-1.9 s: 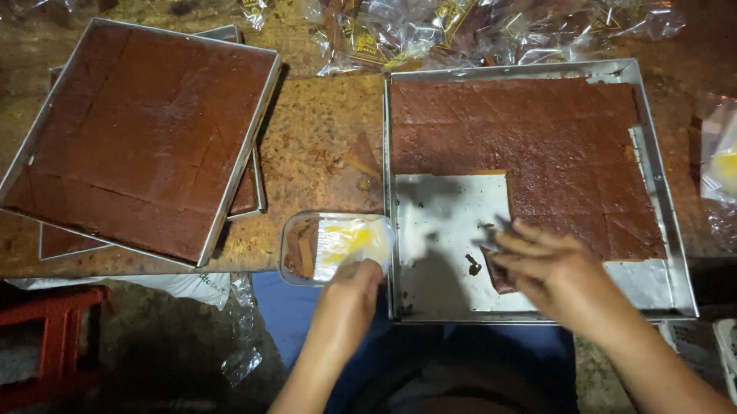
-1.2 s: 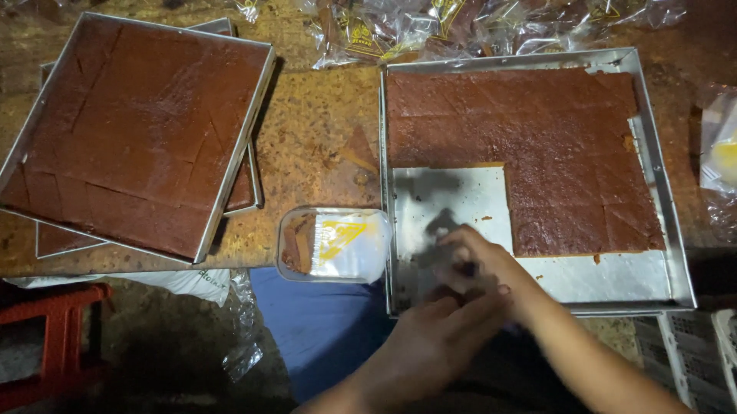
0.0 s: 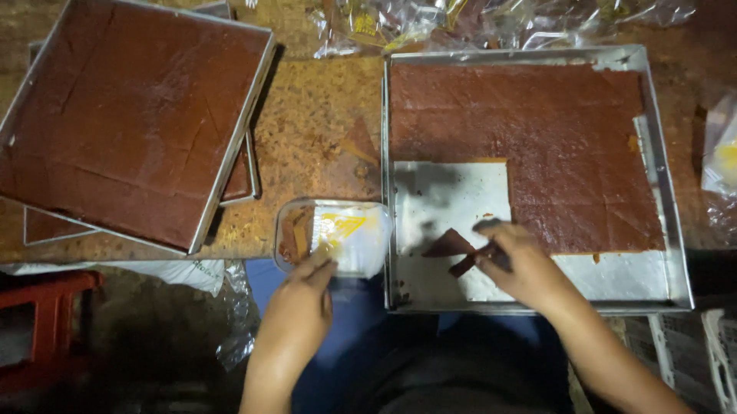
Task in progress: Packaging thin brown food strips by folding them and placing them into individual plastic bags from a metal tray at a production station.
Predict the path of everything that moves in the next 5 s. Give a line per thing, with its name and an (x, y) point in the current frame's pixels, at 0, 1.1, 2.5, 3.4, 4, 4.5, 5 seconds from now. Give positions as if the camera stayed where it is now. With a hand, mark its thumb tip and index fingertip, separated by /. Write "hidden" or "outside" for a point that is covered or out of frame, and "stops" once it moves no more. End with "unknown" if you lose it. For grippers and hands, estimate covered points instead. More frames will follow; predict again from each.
triangular brown food slice: (529, 233) (527, 249) hidden hidden hidden hidden hidden
triangular brown food slice: hidden hidden (613, 231) (479, 221) (442, 241) hidden hidden
clear bag with yellow label: hidden hidden (348, 241) (358, 234) (425, 247) hidden hidden
clear bag with yellow label: hidden hidden hidden hidden (340, 241) (352, 233) (368, 241)
left hand: (320, 294)/(336, 261) (361, 286)/(374, 273) (432, 297)/(439, 290) (368, 258)/(366, 255) (424, 300)/(461, 274) (365, 251)/(369, 245) (390, 262)/(396, 219)
right hand: (477, 261)/(476, 235) (524, 268)/(493, 226) (598, 226)/(634, 220) (480, 242)/(480, 208) (437, 235)/(449, 209) (398, 282)/(408, 250) (436, 267)/(423, 265)

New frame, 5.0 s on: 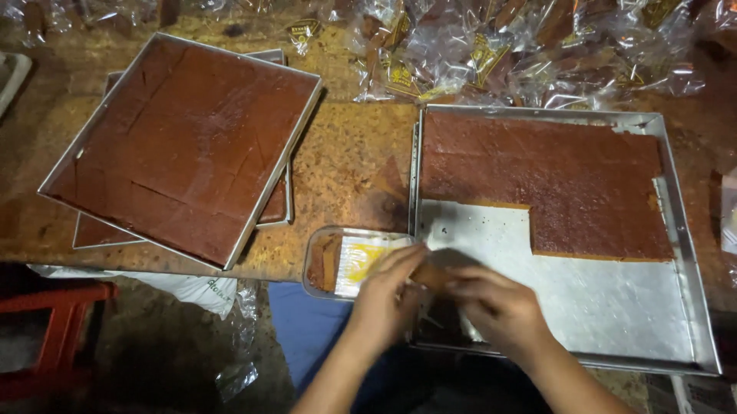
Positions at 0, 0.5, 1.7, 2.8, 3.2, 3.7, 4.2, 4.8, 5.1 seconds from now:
triangular brown food slice: (438, 276) (479, 90) hidden hidden hidden hidden hidden hidden hidden
triangular brown food slice: (500, 305) (500, 305) (500, 305) (500, 305) (452, 286) (493, 295) hidden hidden hidden
triangular brown food slice: hidden hidden hidden hidden hidden (499, 321) (516, 290) (460, 288) (450, 282)
clear bag with yellow label: (403, 267) (473, 94) hidden hidden hidden hidden hidden hidden hidden
clear bag with yellow label: (362, 263) (376, 260) (461, 286) hidden hidden hidden hidden hidden hidden
clear bag with yellow label: hidden hidden hidden (378, 262) (396, 257) (470, 299) hidden hidden hidden
clear bag with yellow label: hidden hidden hidden hidden hidden (377, 263) (391, 263) (398, 263) (438, 263)
left hand: (418, 291)/(428, 249) (397, 289)/(403, 271) (483, 331)/(499, 312) (436, 316)/(470, 276) (397, 297)/(419, 254) (449, 342)/(462, 302) (386, 271)/(382, 271) (392, 278)/(410, 258) (432, 306)/(454, 274)
right hand: (462, 300)/(451, 296) (491, 277)/(474, 272) (473, 303)/(484, 284) (462, 305)/(458, 277) (460, 321)/(462, 317) (494, 293)/(470, 276) (521, 313)/(533, 297) (484, 306)/(475, 293) (448, 309)/(455, 298)

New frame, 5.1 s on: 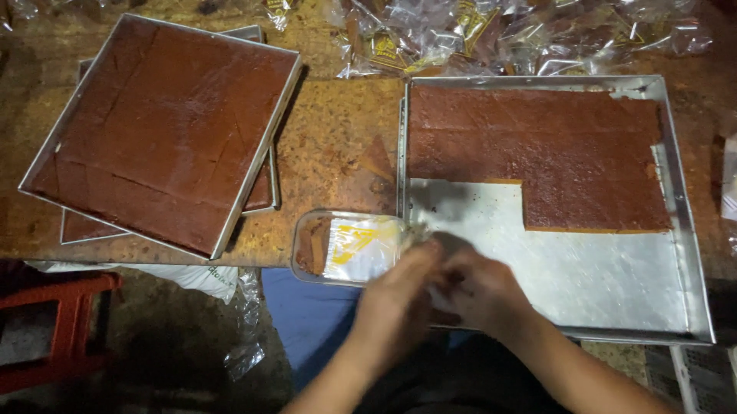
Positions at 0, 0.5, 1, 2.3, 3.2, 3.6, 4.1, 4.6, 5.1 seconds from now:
triangular brown food slice: (377, 159) (378, 153) (432, 141) hidden hidden hidden hidden hidden hidden
triangular brown food slice: hidden hidden hidden hidden (431, 244) (426, 239) (480, 193) (462, 239) hidden
clear bag with yellow label: hidden hidden hidden (364, 247) (364, 247) (369, 242) (375, 241) (453, 241) hidden
left hand: (418, 288)/(438, 254) (391, 270)/(382, 279) (372, 256)/(378, 245) (481, 325)/(512, 286) (447, 311)/(457, 299) (382, 274)/(386, 275) (384, 261)/(395, 246) (420, 285)/(443, 256) (373, 265)/(372, 262)
right hand: (436, 289)/(443, 277) (374, 166)/(358, 158) (452, 146)/(445, 126) (500, 298)/(504, 305) (474, 263)/(499, 213) (433, 273)/(408, 209) (487, 204)/(506, 167) (478, 236)/(455, 248) (479, 200)/(494, 179)

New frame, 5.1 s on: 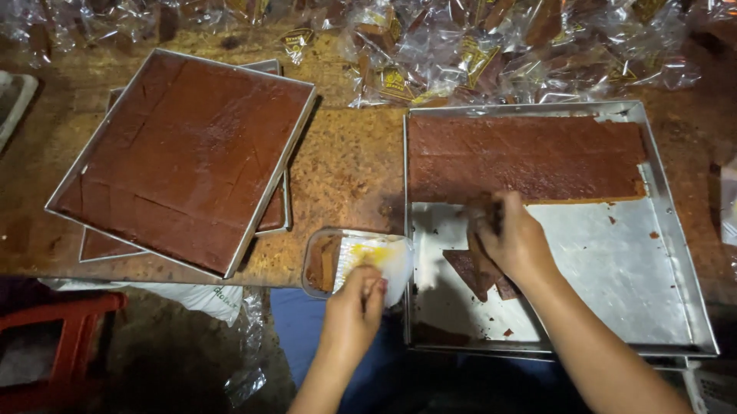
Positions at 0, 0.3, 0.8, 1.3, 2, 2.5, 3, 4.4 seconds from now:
triangular brown food slice: (481, 221) (459, 255) (431, 288) hidden hidden hidden hidden hidden
triangular brown food slice: hidden hidden hidden (435, 295) (315, 261) hidden hidden hidden
triangular brown food slice: hidden hidden hidden hidden (493, 263) (416, 288) (476, 296) hidden
clear bag with yellow label: (378, 262) (378, 258) (419, 289) hidden hidden hidden hidden hidden
clear bag with yellow label: hidden hidden (367, 269) (412, 281) (315, 259) hidden hidden hidden
clear bag with yellow label: hidden hidden hidden (369, 267) (369, 267) (384, 266) (464, 298) hidden
left hand: (379, 285)/(378, 281) (386, 284)/(403, 260) (439, 327)/(463, 281) (414, 311)/(442, 272) (332, 283)/(328, 289) (391, 310)/(411, 263) (434, 329)/(453, 294) (371, 314)/(403, 284)
right hand: (482, 222)/(496, 202) (488, 283)/(490, 260) (446, 305)/(443, 294) (470, 322)/(451, 303) (506, 271)/(494, 253) (455, 315)/(418, 296) (499, 276)/(477, 286) (529, 242)/(521, 228)

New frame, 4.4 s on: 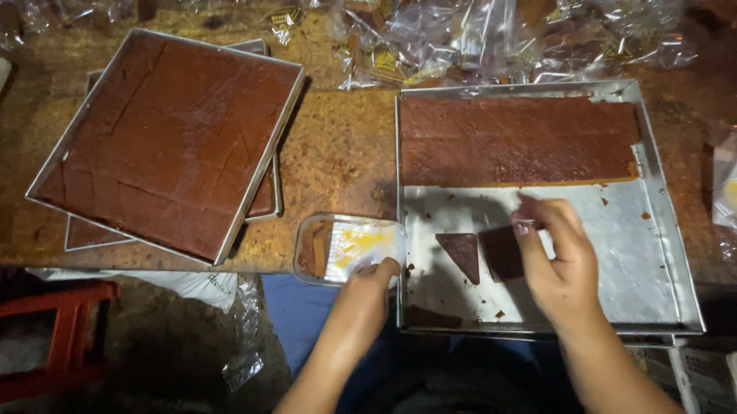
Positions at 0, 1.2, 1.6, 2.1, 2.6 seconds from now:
triangular brown food slice: (507, 248) (507, 248) (468, 239) (424, 253) hidden
triangular brown food slice: hidden (498, 266) (452, 256) (471, 242) (462, 247)
clear bag with yellow label: hidden (365, 248) (367, 248) (410, 245) hidden
left hand: (366, 301)/(398, 271) (389, 283)/(392, 267) (369, 269)/(374, 266) (432, 306)/(460, 257) (393, 279)/(378, 283)
right hand: (524, 225)/(516, 211) (514, 236)/(524, 187) (474, 255)/(485, 237) (451, 284)/(459, 271) (470, 252)/(484, 193)

